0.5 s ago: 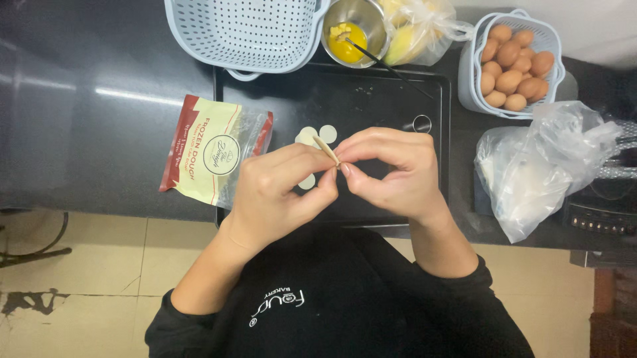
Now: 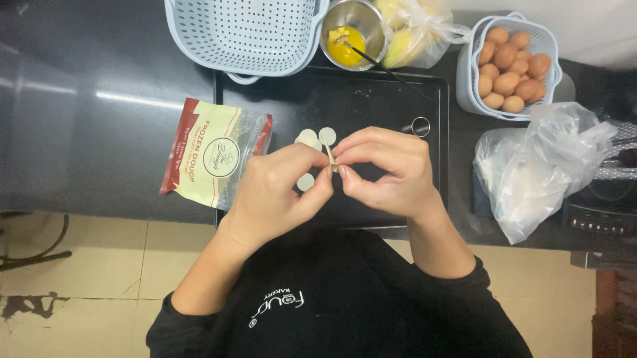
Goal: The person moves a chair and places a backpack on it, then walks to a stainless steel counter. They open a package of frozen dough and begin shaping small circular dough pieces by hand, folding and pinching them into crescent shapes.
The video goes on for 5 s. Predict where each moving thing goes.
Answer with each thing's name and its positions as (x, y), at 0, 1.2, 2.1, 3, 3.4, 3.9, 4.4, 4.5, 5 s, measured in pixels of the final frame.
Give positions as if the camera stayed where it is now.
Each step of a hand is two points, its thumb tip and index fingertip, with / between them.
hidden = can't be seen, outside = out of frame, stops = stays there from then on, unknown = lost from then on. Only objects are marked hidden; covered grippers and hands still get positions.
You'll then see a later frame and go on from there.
stack of round dough wrappers: (331, 157) (308, 143) (332, 145) (347, 125) (348, 121) (344, 125) (345, 128) (346, 130) (350, 134)
left hand: (329, 173)/(323, 164) (304, 155)/(303, 152) (338, 168)/(336, 160) (340, 161)/(338, 143) (340, 155)/(339, 138) (339, 154)/(339, 140) (342, 160)/(343, 145) stops
right hand: (343, 166)/(343, 159) (371, 116)/(369, 115) (353, 161)/(348, 152) (353, 152)/(354, 143) (353, 145)/(355, 137) (353, 149)/(353, 139) (355, 152)/(355, 143) (356, 153)/(356, 144) (359, 156)/(358, 145)

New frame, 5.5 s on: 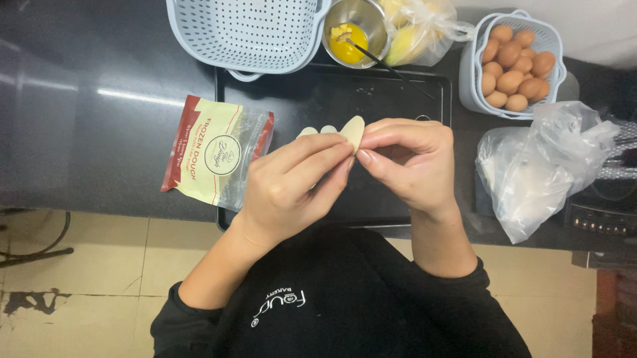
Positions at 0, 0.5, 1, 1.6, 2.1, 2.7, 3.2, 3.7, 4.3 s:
stack of round dough wrappers: (353, 133) (353, 133) (354, 131) (355, 134) (347, 136) (357, 145) (369, 168) (355, 154) (338, 131)
left hand: (347, 161)/(345, 145) (347, 160)/(346, 145) (348, 161)/(347, 145) (348, 160)/(346, 144) (341, 158)/(337, 147) (351, 172)/(350, 160) (369, 199)/(364, 184) (348, 168)/(348, 162) (311, 128)/(318, 128)
right hand: (362, 154)/(360, 144) (361, 154)/(360, 142) (361, 152)/(360, 143) (360, 151)/(359, 143) (352, 156)/(353, 148) (364, 166)/(367, 158) (382, 194)/(381, 181) (361, 172)/(368, 167) (369, 131)/(376, 130)

